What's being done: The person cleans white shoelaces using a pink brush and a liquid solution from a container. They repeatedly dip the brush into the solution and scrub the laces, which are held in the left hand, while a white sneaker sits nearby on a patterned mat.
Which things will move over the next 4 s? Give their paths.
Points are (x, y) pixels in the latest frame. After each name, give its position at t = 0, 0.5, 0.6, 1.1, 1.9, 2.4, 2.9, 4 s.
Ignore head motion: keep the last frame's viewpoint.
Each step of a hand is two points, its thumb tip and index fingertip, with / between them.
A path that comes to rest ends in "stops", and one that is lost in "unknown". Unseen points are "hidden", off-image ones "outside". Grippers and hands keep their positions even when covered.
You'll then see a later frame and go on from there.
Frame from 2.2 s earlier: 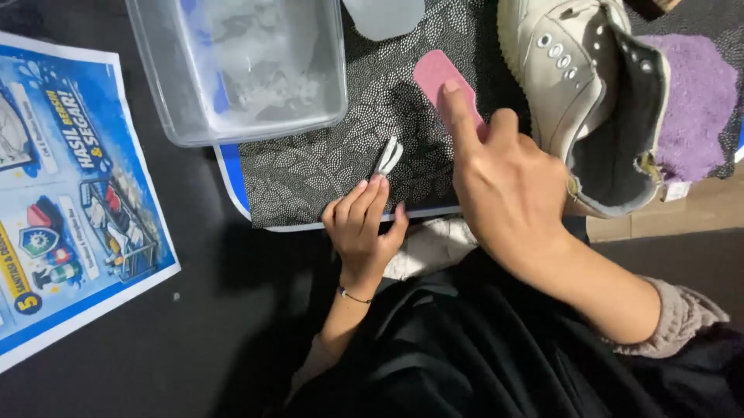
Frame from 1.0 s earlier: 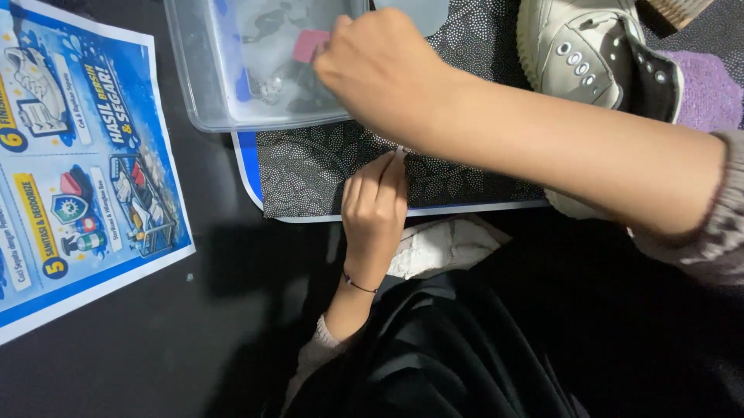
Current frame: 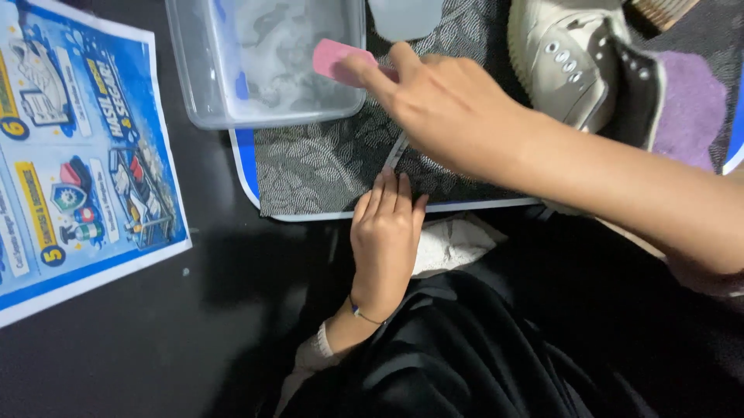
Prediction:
pink scrub brush: (346, 62) (327, 74) (310, 57) (317, 66) (331, 69) (301, 46) (391, 52) (425, 132)
white shoelace: (395, 154) (396, 155) (396, 155) (396, 153) (397, 153) (394, 157) (407, 137) (400, 149)
right hand: (416, 91)/(356, 61) (429, 108)/(335, 60) (419, 99)/(324, 43) (411, 104)/(331, 59) (419, 112)/(343, 61) (395, 93)/(326, 45) (464, 100)/(398, 56) (439, 152)/(445, 142)

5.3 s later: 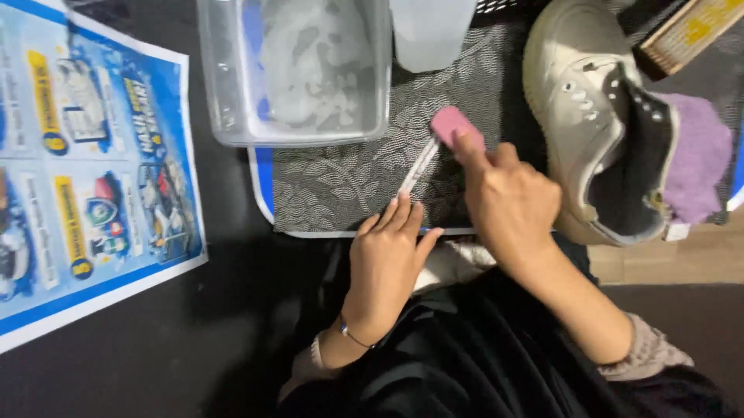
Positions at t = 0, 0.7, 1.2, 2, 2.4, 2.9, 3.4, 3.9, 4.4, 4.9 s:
pink scrub brush: (457, 130) (443, 145) (444, 151) (447, 149) (422, 180) (459, 129) (421, 192) (469, 124) (421, 195) (446, 154)
white shoelace: (417, 170) (412, 176) (416, 177) (413, 179) (432, 151) (419, 167) (428, 156) (422, 163) (425, 158) (412, 175)
right hand: (467, 156)/(462, 132) (457, 176)/(455, 155) (462, 180)/(455, 157) (481, 181)/(440, 140) (455, 214)/(429, 177) (484, 173)/(459, 145) (453, 223)/(427, 206) (495, 165)/(468, 133) (451, 235)/(427, 199) (476, 186)/(447, 151)

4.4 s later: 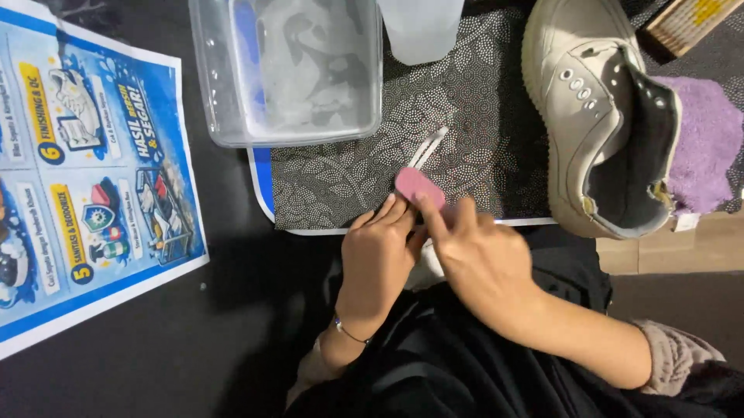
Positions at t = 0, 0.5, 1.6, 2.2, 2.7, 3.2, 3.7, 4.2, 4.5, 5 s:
pink scrub brush: (420, 189) (445, 147) (431, 166) (453, 153) (452, 151) (449, 149) (449, 149) (451, 147) (452, 148) (413, 183)
white shoelace: (424, 152) (411, 170) (405, 181) (413, 170) (406, 176) (407, 185) (405, 187) (395, 184) (389, 185) (377, 202)
left hand: (426, 224)/(417, 202) (433, 227)/(417, 202) (429, 229)/(415, 202) (434, 223)/(419, 199) (388, 218)/(382, 205) (380, 236)/(385, 224) (370, 238)/(384, 219) (350, 232)/(364, 213) (337, 232)/(347, 213) (341, 229)/(356, 218)
right hand: (451, 230)/(426, 194) (476, 179)/(446, 144) (480, 201)/(440, 162) (484, 191)/(460, 164) (455, 179)/(457, 167) (451, 175)/(456, 162) (452, 173)/(453, 156) (453, 174)/(454, 153) (455, 173)/(455, 150) (436, 213)/(421, 193)

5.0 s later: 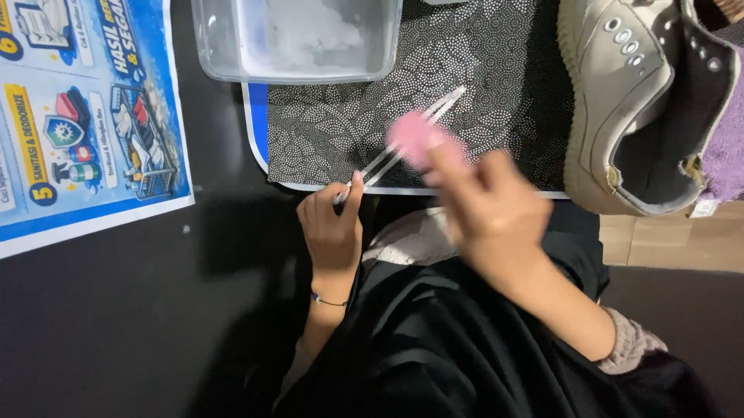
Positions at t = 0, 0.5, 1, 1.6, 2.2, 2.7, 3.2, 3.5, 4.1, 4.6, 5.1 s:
pink scrub brush: (424, 143) (375, 180) (458, 99) (475, 90) (405, 189) (528, 186) (588, 226) (483, 212) (414, 216) (407, 210) (455, 178)
white shoelace: (381, 164) (410, 133) (398, 143) (406, 143) (444, 153) (433, 180) (458, 183) (481, 116) (455, 117) (462, 102) (449, 111)
left hand: (341, 189)/(358, 178) (344, 201)/(357, 189) (339, 204)/(356, 164) (346, 204)/(357, 170) (375, 217)/(373, 219) (364, 145)/(387, 135) (413, 104)/(432, 99) (496, 48)/(540, 41) (440, 63)/(518, 62) (423, 175)/(404, 171) (382, 170)/(382, 174)
right hand: (446, 178)/(432, 154) (406, 209)/(387, 191) (476, 124)/(463, 90) (475, 121)/(477, 86) (395, 229)/(412, 228) (476, 224)/(493, 161) (513, 245)/(512, 255) (453, 233)/(499, 246) (401, 233)/(406, 240) (401, 233)/(403, 242) (420, 202)/(433, 187)

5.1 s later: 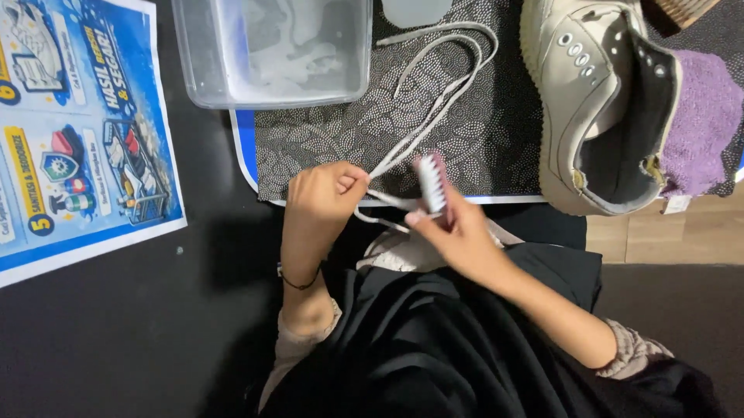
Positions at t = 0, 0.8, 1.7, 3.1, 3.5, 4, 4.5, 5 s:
pink scrub brush: (434, 186) (450, 103) (416, 153) (464, 84) (414, 153) (533, 77) (517, 117) (304, 37)
white shoelace: (425, 123) (410, 134) (419, 111) (407, 168) (384, 180) (417, 156) (417, 113) (460, 77)
left hand: (365, 182)/(366, 185) (362, 178)/(356, 191) (358, 178)/(355, 186) (367, 224)/(362, 220) (360, 204)/(359, 206) (365, 210)/(363, 213) (359, 174)/(352, 179) (357, 177)/(353, 178)
right hand: (401, 210)/(413, 196) (472, 133)/(435, 90) (453, 173)/(404, 146) (420, 124)/(431, 141) (387, 185)/(384, 208) (460, 100)/(447, 110) (468, 119)/(447, 128) (364, 80)/(330, 43)

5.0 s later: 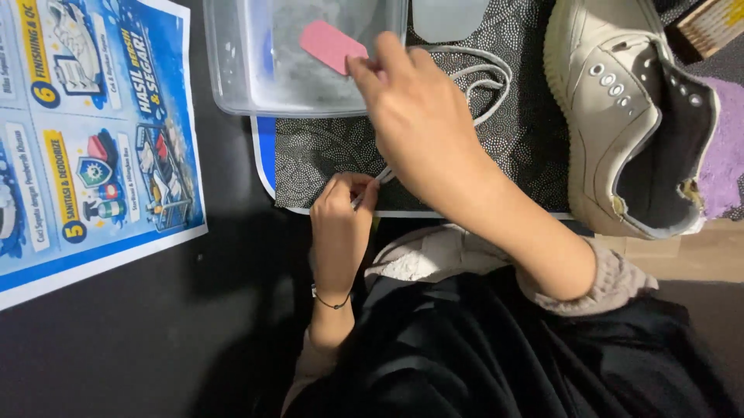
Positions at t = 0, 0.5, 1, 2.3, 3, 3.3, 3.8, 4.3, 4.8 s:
pink scrub brush: (337, 49) (350, 41) (348, 40) (429, 148) (442, 141) (434, 162) (416, 168) (434, 148) (427, 161)
white shoelace: (484, 93) (487, 96) (403, 163) (455, 119) (457, 112) (441, 125) (436, 122) (447, 115) (434, 120)
left hand: (375, 187)/(372, 188) (376, 185)/(371, 192) (374, 185)/(373, 190) (370, 191)/(369, 201) (375, 199)/(370, 192) (377, 193)/(376, 201) (371, 190)/(375, 195) (372, 192)/(374, 201) (372, 197)/(370, 206)
right hand: (393, 93)/(362, 56) (368, 53)/(386, 67) (413, 62)/(379, 46) (458, 172)/(453, 173) (470, 169)/(458, 157) (464, 191)/(451, 182) (449, 193)/(437, 185) (464, 175)/(450, 164) (460, 189)/(446, 183)

